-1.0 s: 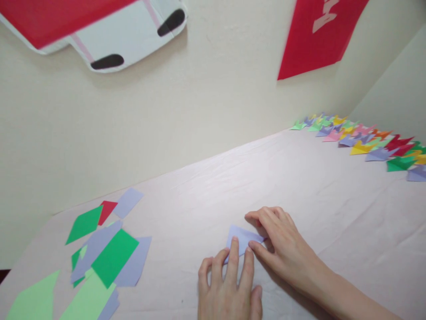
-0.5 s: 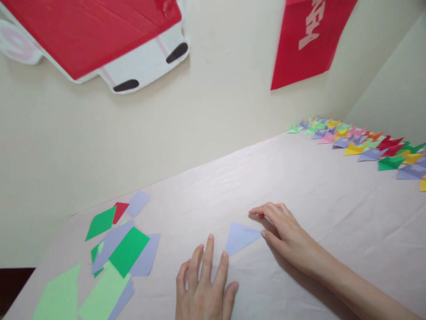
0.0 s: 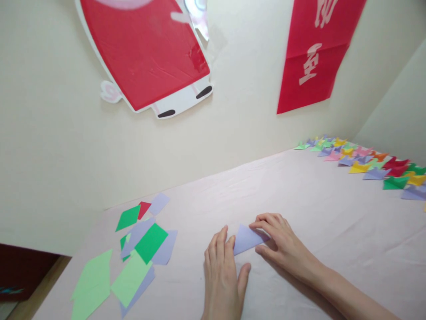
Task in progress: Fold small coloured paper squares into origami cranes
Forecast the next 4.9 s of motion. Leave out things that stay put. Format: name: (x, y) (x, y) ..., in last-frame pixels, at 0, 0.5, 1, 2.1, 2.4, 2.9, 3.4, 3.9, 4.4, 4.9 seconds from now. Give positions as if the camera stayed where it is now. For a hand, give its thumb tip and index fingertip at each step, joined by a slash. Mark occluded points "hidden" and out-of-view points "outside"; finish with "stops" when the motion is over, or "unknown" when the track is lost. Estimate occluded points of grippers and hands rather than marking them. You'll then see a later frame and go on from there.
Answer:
lavender origami paper: (248, 239) (254, 260) (257, 260) (248, 245) (248, 244) (250, 243) (248, 246) (252, 243) (253, 244) (247, 249)
left hand: (237, 262)/(236, 241) (249, 270)/(249, 240) (269, 303)/(247, 253) (247, 270)/(248, 246) (263, 278)/(252, 249) (267, 280)/(252, 253) (246, 283)/(235, 257) (268, 287)/(249, 254) (248, 279)/(239, 245) (250, 279)/(241, 245)
right hand: (262, 243)/(252, 233) (263, 245)/(255, 255) (275, 250)/(259, 252) (254, 236)/(252, 240) (254, 235)/(253, 240) (255, 235)/(252, 239) (252, 239)/(252, 239) (266, 244)/(259, 230) (264, 250)/(256, 236) (262, 244)/(255, 255)

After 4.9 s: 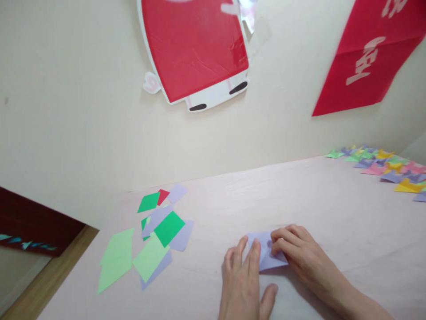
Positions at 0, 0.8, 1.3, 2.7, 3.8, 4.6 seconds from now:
lavender origami paper: (266, 251) (261, 242) (260, 241) (260, 240) (261, 240) (265, 248)
left hand: (266, 282)/(260, 246) (267, 277)/(260, 245) (275, 284)/(263, 249) (280, 287)/(266, 249) (263, 282)/(250, 254) (256, 240)/(262, 239)
right hand: (283, 249)/(274, 259) (268, 232)/(272, 239) (266, 230)/(270, 238) (267, 230)/(265, 233) (285, 247)/(264, 226) (289, 259)/(266, 250)

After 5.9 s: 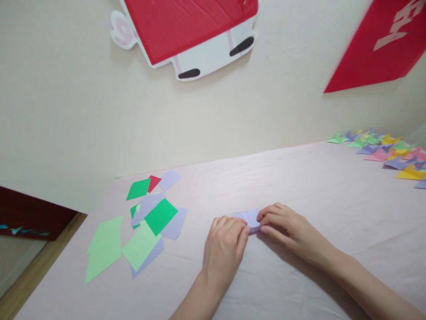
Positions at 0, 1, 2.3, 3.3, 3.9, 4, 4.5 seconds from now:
lavender origami paper: (248, 221) (246, 218) (247, 218) (247, 222) (250, 222) (249, 232) (250, 212)
left hand: (245, 228)/(248, 231) (264, 256)/(252, 226) (266, 253)/(254, 227) (235, 256)/(228, 228) (244, 219)/(235, 204) (245, 219)/(233, 202) (250, 224)/(238, 202)
right hand: (262, 224)/(262, 231) (254, 212)/(253, 211) (251, 218)/(251, 214) (267, 221)/(255, 203) (270, 226)/(268, 219) (264, 233)/(259, 214) (265, 217)/(260, 216)

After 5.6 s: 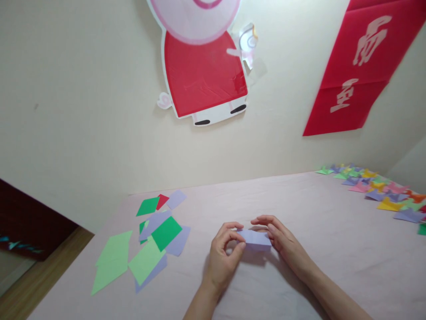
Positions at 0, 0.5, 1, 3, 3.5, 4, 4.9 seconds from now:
lavender origami paper: (255, 239) (248, 241) (246, 232) (240, 239) (243, 240) (246, 241) (246, 242)
left hand: (242, 243)/(244, 246) (248, 240)/(236, 221) (243, 240)/(246, 239) (243, 233)/(238, 228) (245, 235)/(237, 228) unknown
right hand: (268, 224)/(258, 221) (257, 237)/(251, 220) (257, 235)/(252, 237) (252, 241)/(247, 238) (253, 238)/(250, 237) (258, 236)/(254, 237) (254, 241)/(253, 240)

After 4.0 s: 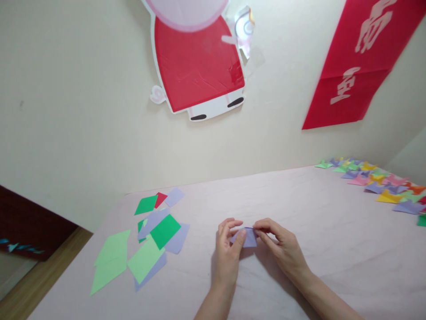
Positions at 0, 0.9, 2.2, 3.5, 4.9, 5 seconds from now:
lavender origami paper: (246, 237) (245, 238) (247, 243) (247, 225) (256, 231) (256, 231)
right hand: (257, 231)/(254, 232) (253, 237)/(252, 236) (251, 235)/(254, 243) (257, 237)/(250, 234) (254, 233)/(253, 221) (254, 233)/(252, 220)

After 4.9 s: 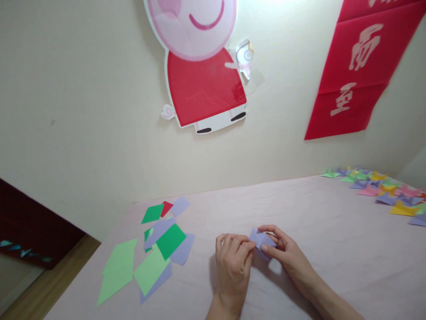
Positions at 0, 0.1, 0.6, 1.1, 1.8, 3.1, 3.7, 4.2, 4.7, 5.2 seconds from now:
lavender origami paper: (262, 243) (262, 243) (261, 244) (259, 251) (255, 246) (251, 247) (254, 248) (254, 248) (254, 249) (249, 247)
left hand: (251, 246)/(257, 248) (251, 246)/(257, 248) (252, 248)/(258, 250) (252, 247)/(254, 249) (248, 245)/(250, 246) (245, 240)/(245, 246) (248, 240)/(247, 249) (249, 241)/(250, 248) (249, 243)/(248, 251) (244, 237)/(246, 249)
right hand: (260, 244)/(258, 232) (260, 245)/(258, 231) (260, 243)/(258, 233) (258, 245)/(259, 251) (258, 246)/(263, 251) (254, 251)/(257, 245) (255, 246)/(260, 253) (253, 248)/(257, 256) (253, 248)/(261, 260) (252, 250)/(264, 263)

